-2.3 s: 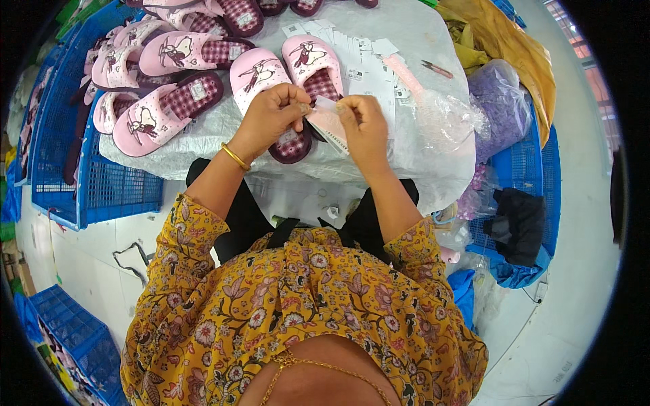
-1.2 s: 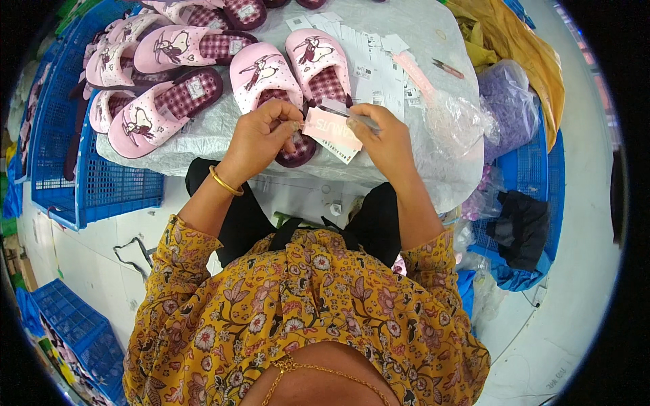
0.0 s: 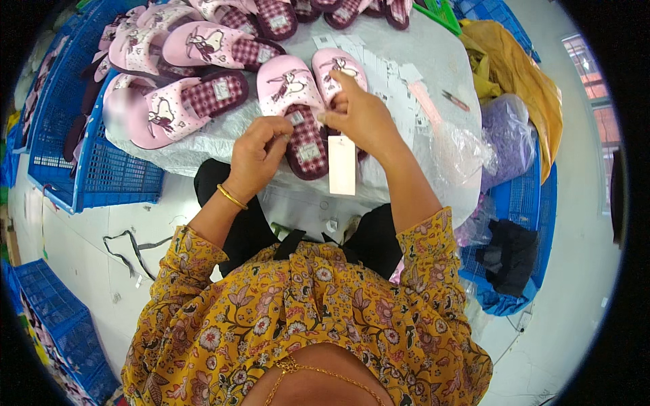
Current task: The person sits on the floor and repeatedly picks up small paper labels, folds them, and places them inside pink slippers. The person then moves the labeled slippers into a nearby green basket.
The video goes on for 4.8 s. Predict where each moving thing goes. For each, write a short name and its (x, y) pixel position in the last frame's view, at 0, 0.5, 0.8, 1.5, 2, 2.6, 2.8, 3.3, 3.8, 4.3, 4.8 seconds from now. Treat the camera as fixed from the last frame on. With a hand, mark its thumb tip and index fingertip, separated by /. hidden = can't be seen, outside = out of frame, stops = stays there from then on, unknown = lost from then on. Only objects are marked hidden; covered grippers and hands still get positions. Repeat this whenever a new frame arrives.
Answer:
pair of pink slippers: (313, 107) (313, 104) (324, 102) outside outside stops
pink tag with folded label: (342, 164) (349, 165) (360, 172) outside hidden hidden hidden hidden hidden hidden hidden
pair of pink slippers: hidden hidden outside outside outside outside outside outside (315, 73) (319, 106) (319, 106)
pink paper hang tag: hidden hidden hidden hidden hidden hidden hidden hidden (428, 95) (411, 89) (428, 86)
left hand: (282, 137)/(287, 129) (267, 131)/(269, 124) (267, 126)/(267, 123) (264, 128)/(264, 124) (268, 133)/(268, 127) (210, 36)/(196, 17) outside outside (300, 37)/(313, 39) (297, 123)/(297, 109) (351, 146)/(353, 127)
right hand: (322, 117)/(334, 77) (316, 106)/(331, 87) (334, 105)/(344, 93) unknown

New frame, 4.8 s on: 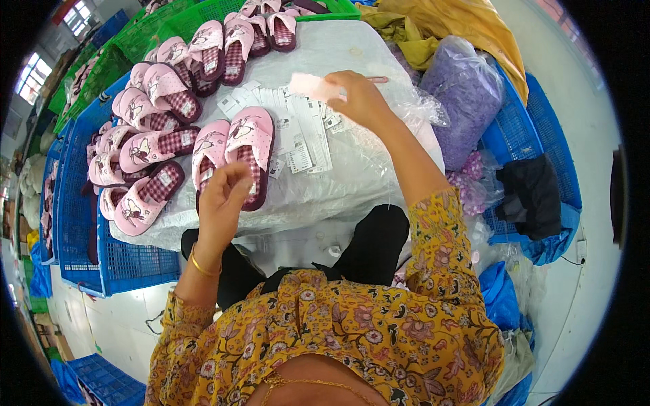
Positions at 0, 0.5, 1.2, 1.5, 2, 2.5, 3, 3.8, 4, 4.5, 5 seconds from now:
pink paper hang tag: (315, 87) (302, 160) (399, 151) (400, 152) (387, 215) (368, 183) (364, 183) (368, 192) (366, 212) hidden hidden
thin plastic tag string: hidden hidden (374, 232) (381, 239) (409, 205) (376, 236) (364, 231) (357, 250) (358, 256) (353, 260) (348, 223)
left hand: (247, 182)/(245, 165) (304, 155)/(294, 160) (398, 146)/(390, 148) (400, 148)/(395, 152) (386, 209)/(384, 211) (362, 177)/(363, 181) (354, 183)/(354, 187) (353, 191)/(363, 195) (345, 184)/(364, 204) (359, 233)/(354, 233) (345, 218)/(336, 215)
right hand: (331, 103)/(326, 82) (371, 170)/(375, 151) (374, 257)/(375, 256) (396, 244)/(397, 242) (407, 202)/(404, 199) (400, 213)/(397, 212) (371, 210)/(374, 204) (374, 212)/(376, 211) (371, 224)/(376, 223) (355, 242)/(363, 231) (349, 223)/(350, 212)

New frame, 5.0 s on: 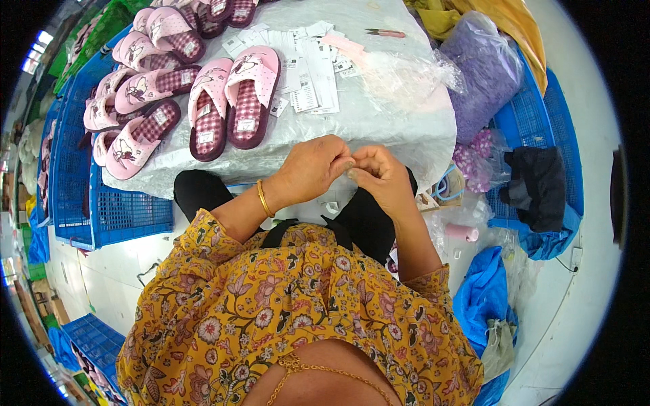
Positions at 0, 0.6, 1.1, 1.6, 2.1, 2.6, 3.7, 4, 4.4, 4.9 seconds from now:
white printed paper label: (325, 86) (325, 86) (326, 137) (308, 156) (310, 168) (304, 172) (320, 178) (326, 163) (329, 162) (347, 178)
left hand: (349, 164)/(339, 160) (300, 112)/(296, 106) (306, 178)/(310, 169) (304, 166)/(307, 158) (313, 172)/(313, 161) (305, 158)/(306, 158) (315, 170)/(312, 169) (324, 125)/(322, 122) (325, 55)/(323, 45) (316, 48)/(316, 37)
right hand: (352, 170)/(354, 159) (352, 159)/(349, 153) (334, 133)/(332, 132) (325, 157)/(327, 149) (322, 166)/(323, 159) (329, 161)/(332, 151) (324, 176)/(328, 166) (337, 166)/(339, 160) (342, 169)/(345, 163) (350, 175)/(351, 169)

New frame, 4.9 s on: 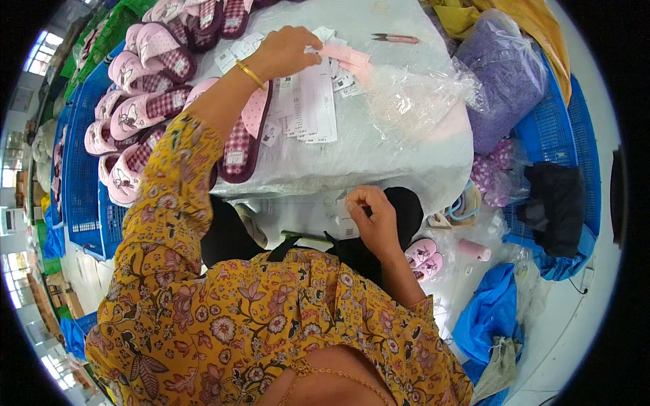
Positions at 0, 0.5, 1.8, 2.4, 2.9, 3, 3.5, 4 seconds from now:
pair of pink slippers: (232, 127) (232, 127) (224, 118) (320, 115) (226, 114) (226, 114) (221, 100) (221, 100)
white printed paper label: (345, 213) (343, 217) (336, 215) (349, 208) (339, 209) (339, 210) (336, 216) (330, 213)
left hand: (314, 60)/(314, 47) (255, 141)/(267, 119) (219, 113)/(206, 96) (312, 117)/(312, 90) (219, 106)/(207, 92) (224, 97)/(212, 88) (335, 82)/(349, 71) (314, 93)/(324, 86)
right hand: (350, 206)/(352, 200) (343, 208)/(345, 204) (338, 211)/(341, 207) (355, 204)/(356, 201) (345, 206)/(347, 202) (345, 207)/(347, 203) (344, 208)/(344, 204) (341, 208)/(342, 204)

